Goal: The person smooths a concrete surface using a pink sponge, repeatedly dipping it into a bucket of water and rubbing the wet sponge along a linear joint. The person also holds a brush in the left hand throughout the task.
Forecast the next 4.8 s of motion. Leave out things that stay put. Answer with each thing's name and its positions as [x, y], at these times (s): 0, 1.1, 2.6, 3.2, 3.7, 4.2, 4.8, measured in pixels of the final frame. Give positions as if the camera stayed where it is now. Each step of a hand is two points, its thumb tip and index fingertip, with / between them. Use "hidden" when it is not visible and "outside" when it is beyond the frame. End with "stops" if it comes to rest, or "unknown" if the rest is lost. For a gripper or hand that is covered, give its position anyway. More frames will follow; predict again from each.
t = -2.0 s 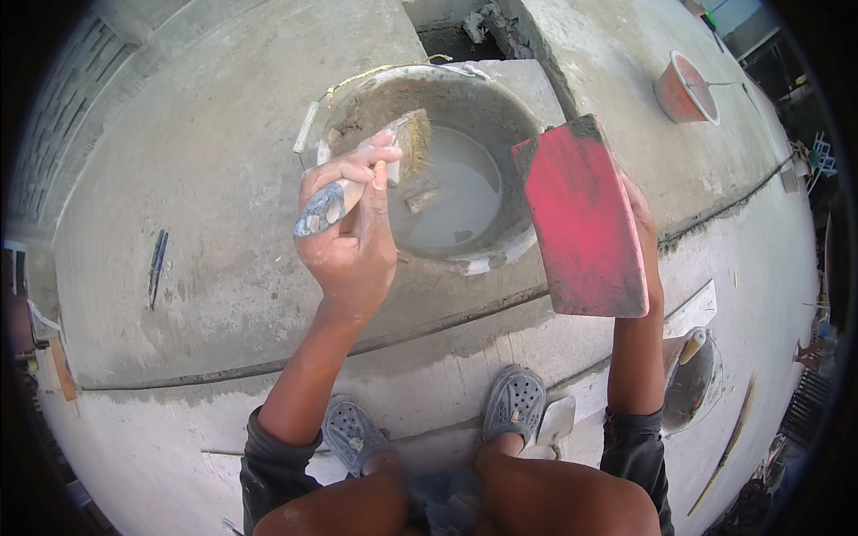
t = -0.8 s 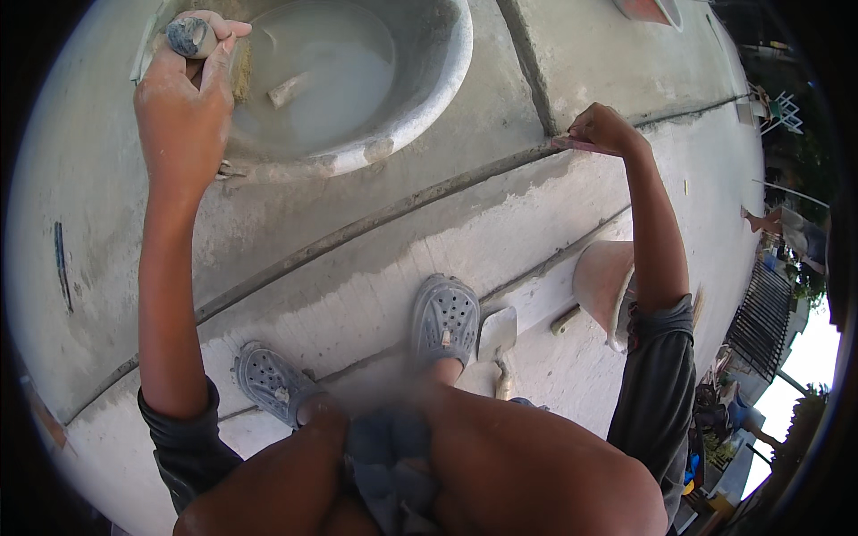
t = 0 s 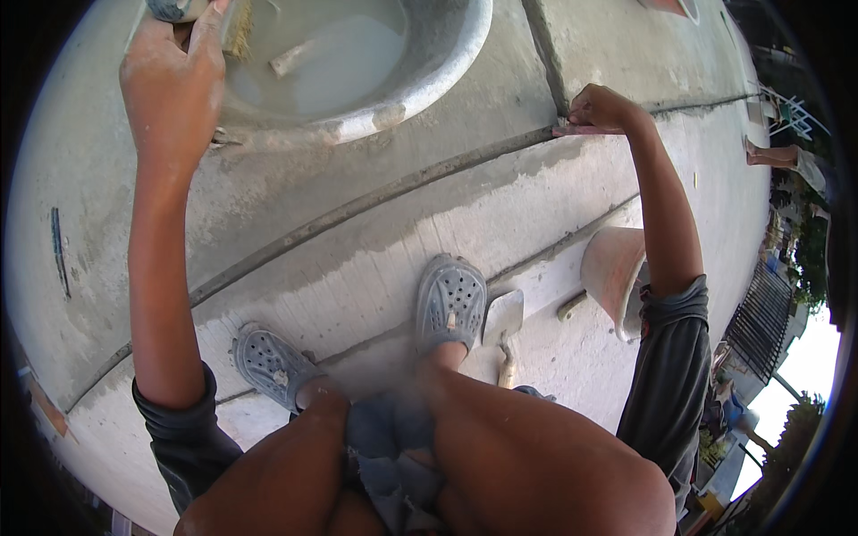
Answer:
pink sponge float: [587, 130] [536, 148] [599, 159] [581, 138] [561, 143] [556, 162] [278, 222]
paintbrush with blue-tipped handle: [208, 16] [222, 29] [206, 30] [205, 29] [207, 24] [203, 24] [118, 32]
left hand: [217, 4]/outside [218, 1]/outside [222, 25]/[224, 20] [220, 25]/[224, 18] [223, 22]/[229, 14] [221, 17]/[227, 11] [105, 44]/[103, 54]
right hand: [578, 119]/[576, 119] [521, 133]/[521, 133] [589, 136]/[595, 143] [566, 127]/[590, 130] [551, 131]/[552, 130] [532, 125]/[524, 120] [266, 127]/[246, 107]

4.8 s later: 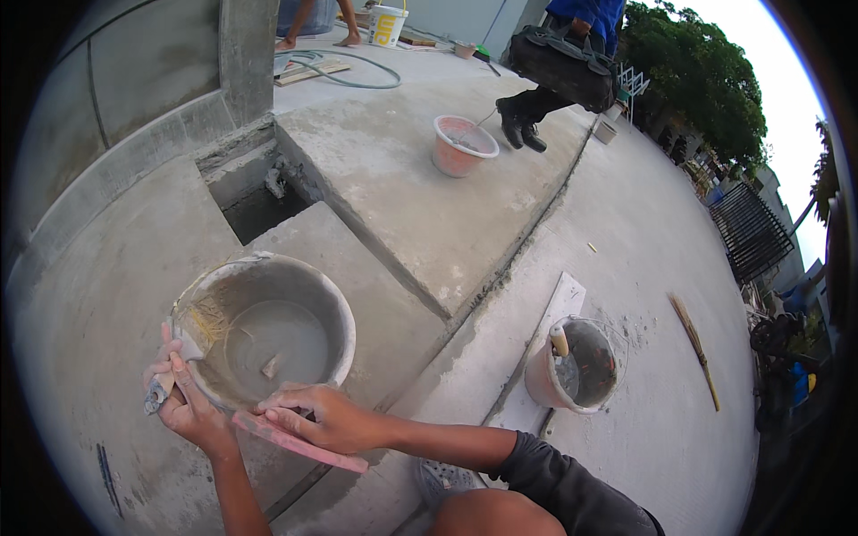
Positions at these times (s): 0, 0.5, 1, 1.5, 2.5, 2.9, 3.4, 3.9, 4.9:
pink sponge float: [298, 444] [459, 390] [483, 365] [483, 354] [473, 341] [473, 338] [490, 339] [305, 299] [503, 326]
paintbrush with blue-tipped handle: [182, 355] [209, 361] [205, 361] [204, 362] [205, 360] [203, 360] [207, 362] [222, 360] [214, 352]
left hand: [177, 360]/[178, 365] [210, 357]/[214, 355] [204, 355]/[207, 353] [205, 354]/[207, 351] [205, 352]/[206, 351] [203, 352]/[205, 351] [209, 354]/[212, 353] [225, 363]/[217, 369] [218, 344]/[219, 343]
right hand: [279, 404]/[264, 397] [462, 380]/[462, 367] [481, 348]/[486, 340] [486, 336]/[493, 330] [480, 321]/[485, 316] [484, 318]/[490, 314] [499, 320]/[505, 319] [310, 258]/[302, 251] [502, 307]/[494, 304]

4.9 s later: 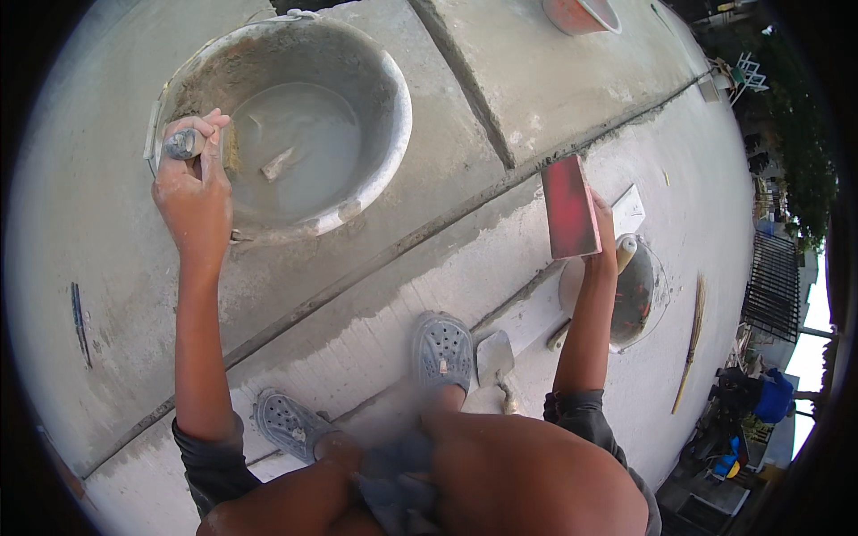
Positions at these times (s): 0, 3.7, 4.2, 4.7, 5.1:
pink sponge float: [570, 208] [512, 200] [326, 91] [438, 246] [526, 242]
paintbrush with blue-tipped handle: [201, 143] hidden [193, 204] [211, 142] [206, 148]
left hand: [210, 132]/[211, 130] [199, 129]/[199, 116] [206, 224]/[181, 246] [213, 134]/[216, 139] [212, 150]/[206, 153]
right hand: [580, 187]/[570, 180] [489, 182]/[497, 171] [332, 27]/[315, 35] [447, 186]/[422, 172] [543, 208]/[523, 191]

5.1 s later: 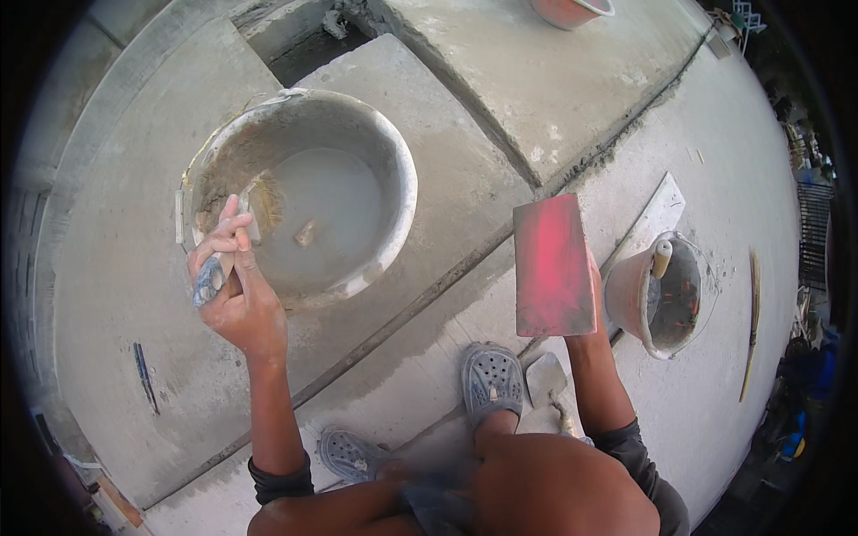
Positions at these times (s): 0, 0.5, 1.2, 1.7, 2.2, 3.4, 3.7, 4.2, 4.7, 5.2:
pink sponge float: [554, 267] [355, 285] [559, 243] [532, 283] [522, 302] [523, 289] [504, 304] [537, 272] [543, 268] [540, 313]
paintbrush with blue-tipped handle: [236, 239] [222, 225] [236, 231] stops
left hand: [242, 238]/[237, 243] [220, 226]/[219, 230] [240, 219]/[243, 221] [236, 214]/[237, 212] [236, 212]/[236, 212] [238, 210]/[240, 213] [236, 210]/[236, 212] [238, 216]/[242, 215] [236, 221]/[241, 223] [236, 223]/[237, 225]
right hand: [565, 230]/[544, 216] [353, 224]/[332, 217] [560, 224]/[562, 208] [536, 271]/[532, 255] [526, 293]/[520, 276] [527, 274]/[525, 255] [510, 294]/[507, 275] [536, 254]/[535, 238] [546, 250]/[546, 235] [539, 281]/[533, 269]

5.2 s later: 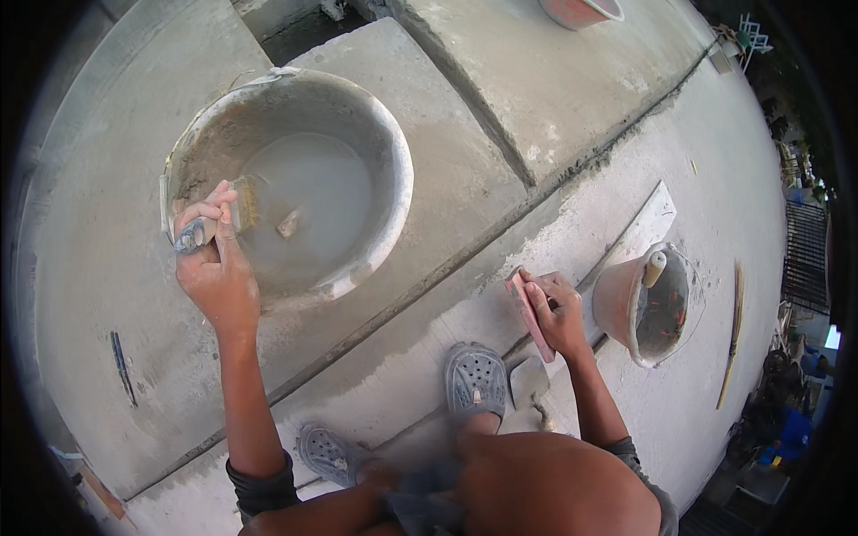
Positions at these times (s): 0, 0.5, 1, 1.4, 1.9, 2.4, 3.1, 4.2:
pink sponge float: [532, 316] [308, 202] [274, 239] [235, 263] [311, 282] [487, 206] [601, 182] [563, 187]
paintbrush with blue-tipped handle: [217, 218] [219, 309] [186, 226] [162, 211] [195, 221] [201, 220] [210, 218] [208, 214]
left hand: [221, 212]/[222, 215] [226, 313]/[214, 335] [189, 245]/[188, 252] [178, 211]/[180, 205] [211, 205]/[201, 208] [212, 208]/[200, 212] [211, 209]/[212, 213] [212, 200]/[213, 197]
right hand: [533, 283]/[527, 271] [306, 147]/[294, 158] [271, 176]/[267, 180] [247, 206]/[245, 207] [321, 223]/[329, 205] [501, 165]/[475, 167] [582, 177]/[576, 171] [554, 183]/[548, 178]

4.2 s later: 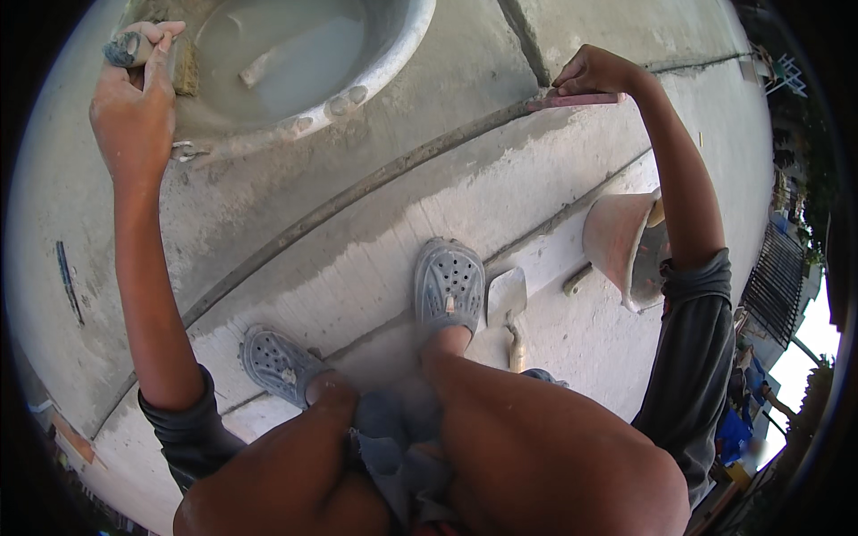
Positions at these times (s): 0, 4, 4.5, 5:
pink sponge float: [576, 99] [562, 108] [583, 102] [585, 100]
paintbrush with blue-tipped handle: [153, 56] hidden hidden [171, 66]
right hand: [568, 92]/[561, 85] [545, 101]/[543, 94] [566, 91]/[563, 86] [572, 88]/[569, 81]

